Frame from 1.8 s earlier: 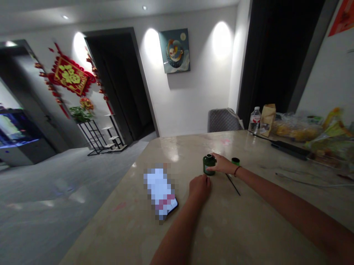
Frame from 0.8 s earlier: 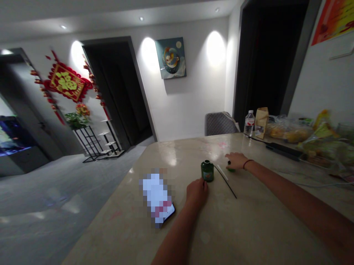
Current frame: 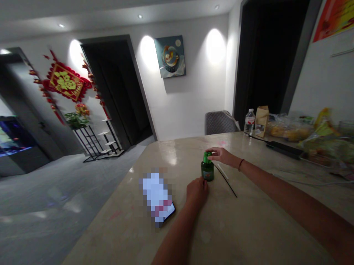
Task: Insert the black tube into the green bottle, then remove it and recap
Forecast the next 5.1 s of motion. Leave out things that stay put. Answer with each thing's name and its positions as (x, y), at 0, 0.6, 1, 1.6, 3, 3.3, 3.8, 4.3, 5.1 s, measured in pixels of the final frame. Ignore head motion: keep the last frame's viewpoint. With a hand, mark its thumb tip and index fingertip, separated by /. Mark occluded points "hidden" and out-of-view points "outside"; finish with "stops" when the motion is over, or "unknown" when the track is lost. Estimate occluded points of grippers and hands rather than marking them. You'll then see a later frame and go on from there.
left hand: (206, 182)/(205, 183) (212, 182)/(202, 171) (211, 182)/(202, 172) (211, 182)/(202, 171) (188, 166)/(193, 183) (196, 169)/(199, 189) (190, 172)/(193, 179) (200, 177)/(192, 168) unknown
right hand: (208, 158)/(205, 153) (205, 164)/(206, 153) (215, 148)/(210, 149) (215, 149)/(212, 152) (231, 158)/(235, 174) (232, 162)/(238, 177) (226, 170)/(235, 179) (208, 163)/(207, 154) (202, 167)/(204, 161)

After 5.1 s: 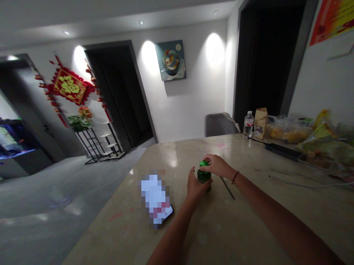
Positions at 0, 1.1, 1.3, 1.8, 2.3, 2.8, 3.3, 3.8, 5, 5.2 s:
shiny green cap: (205, 164) (206, 171) (206, 171) (206, 171) (206, 171) (207, 171) (205, 169) (205, 170) (209, 171) (209, 172)
right hand: (200, 169)/(202, 164) (200, 172)/(206, 170) (200, 172)/(205, 171) (206, 177)/(202, 172) (208, 179)/(202, 171) (202, 171)/(206, 170) (206, 173)/(203, 168) (206, 173)/(201, 167) (209, 176)/(207, 172) (214, 177)/(206, 172)

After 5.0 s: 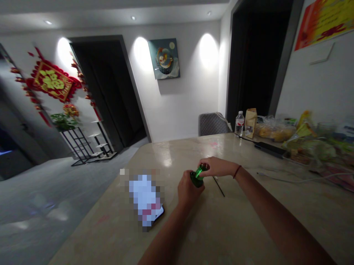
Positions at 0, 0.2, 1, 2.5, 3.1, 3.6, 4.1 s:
shiny green cap: (200, 171) (200, 171) (200, 171) (222, 164) (229, 166) hidden hidden
right hand: (201, 176)/(198, 171) (205, 177)/(198, 171) (205, 175)/(197, 171) (223, 170)/(219, 163) (229, 167)/(224, 162) (213, 171)/(215, 170) (213, 172)/(214, 169)

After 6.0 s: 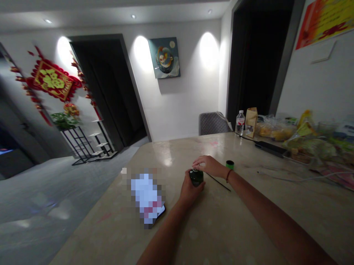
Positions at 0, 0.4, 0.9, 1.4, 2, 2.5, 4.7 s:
thin black tube: (216, 180) (216, 180) (212, 177) (205, 171) (211, 145) (202, 147) (184, 158)
right hand: (193, 167)/(193, 168) (195, 158)/(192, 158) (209, 175)/(209, 174) (208, 172)/(208, 171) (212, 143)/(211, 142) (201, 150)/(201, 149) (197, 186)/(193, 170)

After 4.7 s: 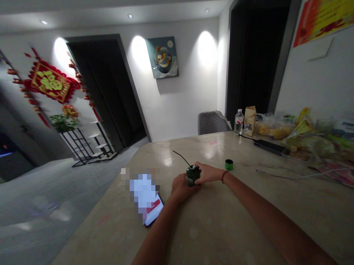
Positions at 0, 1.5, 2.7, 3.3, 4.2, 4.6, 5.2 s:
dark green bottle: (193, 175) (193, 159) stops
thin black tube: (183, 158) (184, 142) (185, 140) (185, 141) (188, 142) stops
right hand: (197, 185)/(192, 169) (193, 166)/(194, 160) (189, 166)/(195, 157) (189, 163)/(196, 156) (192, 163)/(198, 154) stops

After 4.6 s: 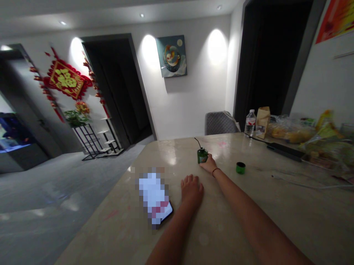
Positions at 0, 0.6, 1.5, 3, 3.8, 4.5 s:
left hand: (200, 184)/(198, 179) (199, 184)/(198, 179) (200, 184)/(198, 180) (200, 184)/(197, 175) (194, 184)/(196, 166) (199, 184)/(199, 183)
right hand: (200, 164)/(205, 155) (199, 166)/(205, 157) (197, 162)/(206, 157) (207, 171)/(211, 156) (224, 177)/(210, 165) unknown

